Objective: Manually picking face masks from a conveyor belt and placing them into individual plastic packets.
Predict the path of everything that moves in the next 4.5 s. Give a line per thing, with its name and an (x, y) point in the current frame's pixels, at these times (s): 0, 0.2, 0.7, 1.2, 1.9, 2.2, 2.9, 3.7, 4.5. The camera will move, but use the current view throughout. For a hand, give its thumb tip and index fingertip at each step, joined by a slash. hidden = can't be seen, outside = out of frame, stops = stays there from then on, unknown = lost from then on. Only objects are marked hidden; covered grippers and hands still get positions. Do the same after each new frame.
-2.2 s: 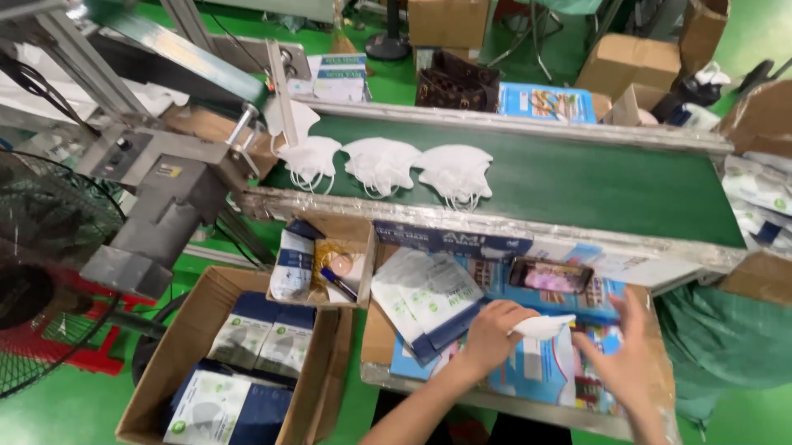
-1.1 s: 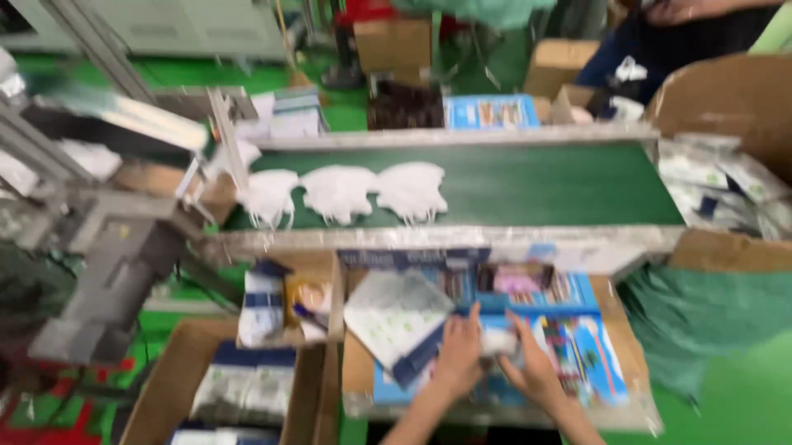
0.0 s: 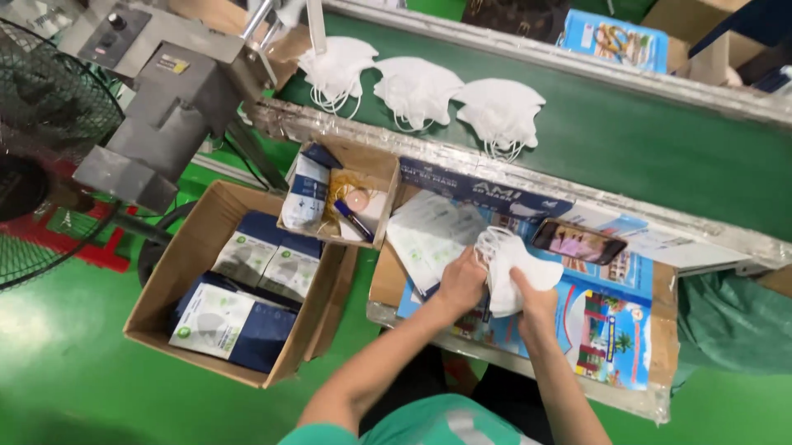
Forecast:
stack of white masks: (514, 269) (514, 283) (517, 279) (557, 240) hidden hidden hidden hidden hidden
stack of white masks: (500, 112) (500, 112) (500, 112) (500, 112) (500, 112) (500, 112) (611, 159) (564, 296) (560, 325)
white and navy plastic packet: (443, 245) (460, 248) (483, 242) (510, 241) (577, 320) (621, 284) hidden hidden hidden
left hand: (484, 275)/(492, 264) (481, 272)/(487, 262) (481, 266)/(471, 252) unknown
right hand: (514, 273)/(517, 262) (513, 281)/(517, 272) (514, 270)/(523, 253) (543, 262)/(548, 248) (588, 291)/(610, 257) (606, 280)/(635, 248) (608, 156)/(630, 134) (561, 317)/(606, 270) (557, 318)/(563, 298)

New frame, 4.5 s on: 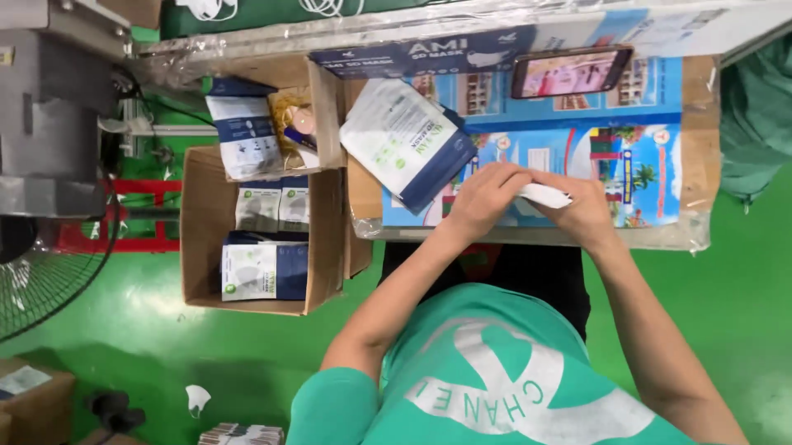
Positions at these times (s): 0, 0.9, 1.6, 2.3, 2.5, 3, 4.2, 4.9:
stack of white masks: (542, 194) (508, 165) (564, 121) hidden hidden hidden hidden hidden
stack of white masks: outside outside outside outside outside outside (538, 158) (520, 173)
white and navy plastic packet: (406, 143) (464, 108) (483, 104) (527, 190) (521, 180) hidden hidden hidden
left hand: (509, 187)/(517, 167) (476, 167)/(472, 158) (511, 194)/(510, 187) (488, 153)/(485, 146) (501, 159)/(497, 157) (417, 190)/(424, 162) (533, 177)/(535, 134) (505, 196)/(502, 124)
right hand: (534, 189)/(537, 163) (493, 159)/(506, 144) (521, 144)/(519, 132) (588, 140)/(606, 101) (556, 149)/(583, 92) outside (539, 181)/(562, 118) (506, 207)/(541, 130)

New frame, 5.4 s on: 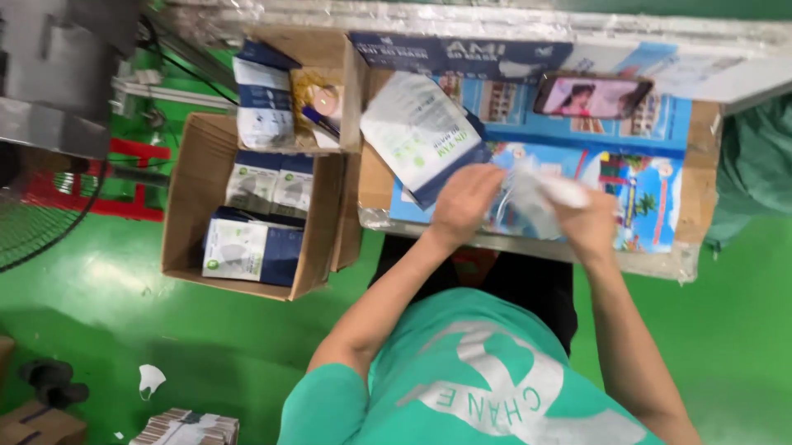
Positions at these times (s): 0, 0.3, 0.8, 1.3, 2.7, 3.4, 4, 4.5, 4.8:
stack of white masks: (542, 194) (513, 157) (518, 170) (512, 163) hidden hidden hidden hidden hidden
stack of white masks: outside outside outside outside outside outside (563, 191) (560, 184) (564, 203)
white and navy plastic packet: (423, 136) (418, 137) (470, 131) (449, 126) outside hidden hidden hidden hidden
left hand: (496, 194)/(503, 178) (459, 177)/(460, 168) (480, 172)/(478, 166) (472, 160)/(466, 151) (466, 185)/(455, 139) (545, 136)/(543, 73) (535, 206)/(546, 141) (539, 203)/(550, 134) (525, 199)/(541, 177)
right hand: (546, 194)/(554, 174) (515, 161)/(519, 143) (499, 166)/(510, 157) (507, 169)/(504, 159) outside outside (535, 219)/(585, 149) (535, 216)/(580, 155) (540, 204)/(555, 168)

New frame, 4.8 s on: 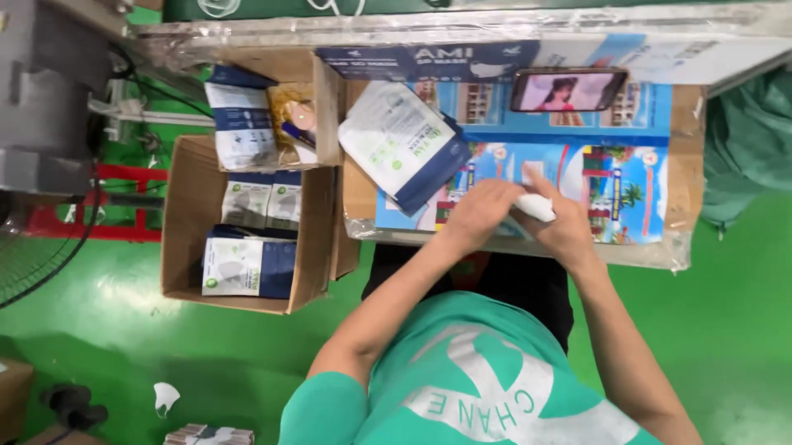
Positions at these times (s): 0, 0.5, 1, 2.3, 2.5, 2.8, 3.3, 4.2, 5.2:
stack of white masks: (532, 206) (454, 155) (518, 155) (509, 198) (537, 189) hidden hidden hidden hidden
stack of white masks: outside outside outside outside outside outside outside outside (547, 145)
white and navy plastic packet: (403, 146) (384, 136) (439, 139) (487, 196) (497, 183) (478, 169) (519, 193) hidden hidden
left hand: (502, 200)/(515, 178) (436, 172)/(438, 165) (469, 181)/(465, 172) (502, 184)/(513, 158) (496, 185)/(501, 163) (428, 145)/(433, 148) (490, 177)/(486, 176) (424, 195)/(421, 158) (525, 162)/(533, 88)
right hand: (517, 204)/(529, 167) (460, 155)/(464, 142) (490, 161)/(496, 156) (492, 214)/(496, 201) (514, 206)/(509, 190) (541, 180)/(528, 154) (557, 167)/(583, 127) outside (516, 178)/(564, 92)

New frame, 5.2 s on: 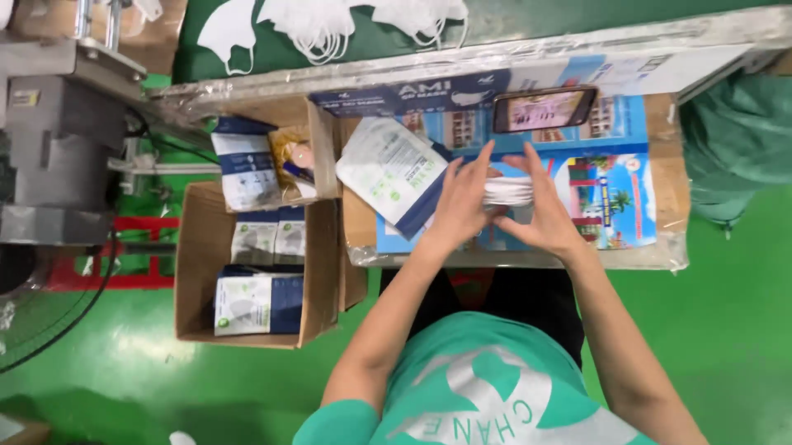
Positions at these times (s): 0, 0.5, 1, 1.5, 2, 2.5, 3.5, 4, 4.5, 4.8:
stack of white masks: (507, 190) (495, 181) (477, 174) (476, 194) (468, 193) (491, 212) hidden hidden hidden hidden
stack of white masks: (418, 16) (418, 16) (418, 16) (418, 16) (418, 16) (418, 16) (418, 16) outside (502, 190) (510, 204)
white and navy plastic packet: (396, 174) (396, 174) (378, 174) (422, 162) (403, 163) (463, 215) hidden hidden hidden hidden
left hand: (496, 202)/(491, 139) (487, 201)/(480, 148) (418, 207)/(419, 196) (436, 194)/(434, 187) (435, 194)/(417, 179) (453, 214)/(447, 186) (413, 220)/(401, 181) (392, 190)/(376, 158) (485, 182)/(487, 151) (496, 203)/(489, 142)
right hand: (489, 218)/(519, 140) (505, 206)/(507, 165) (483, 173)/(482, 161) (462, 192)/(472, 181) (466, 201)/(464, 188) (487, 226)/(484, 213) outside (405, 1)/outside (540, 179)/(559, 119) (497, 216)/(521, 143)

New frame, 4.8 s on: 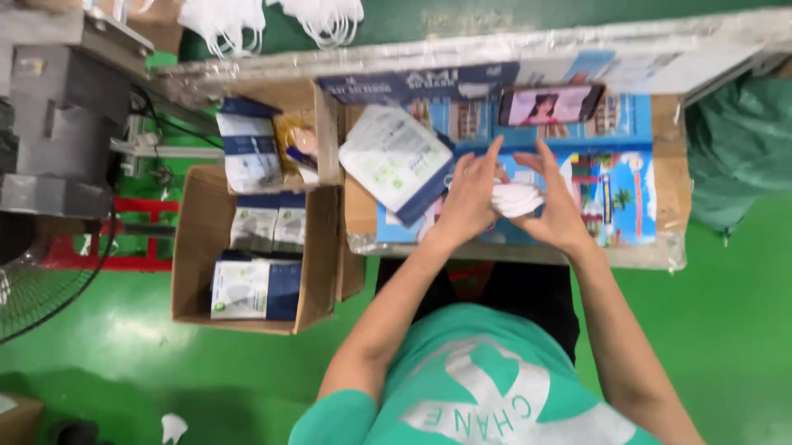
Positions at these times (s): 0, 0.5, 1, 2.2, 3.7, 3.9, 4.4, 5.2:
stack of white masks: (516, 198) (520, 187) (455, 167) (531, 141) hidden hidden hidden hidden
stack of white masks: (322, 16) (322, 16) (322, 16) (322, 16) (322, 16) outside (518, 150) (504, 184)
white and navy plastic packet: (397, 161) (397, 161) (382, 147) (465, 156) hidden hidden hidden hidden
left hand: (501, 196)/(499, 134) (496, 193)/(495, 170) (433, 186)/(435, 173) (492, 220)/(499, 216) (409, 194)/(406, 165) (415, 176)/(407, 146) (497, 151)/(507, 118) (491, 186)/(498, 150)
right hand: (502, 210)/(532, 137) (511, 193)/(510, 165) (460, 172)/(463, 158) (510, 170)/(509, 152) outside outside (561, 144)/(577, 79) (508, 198)/(511, 164)

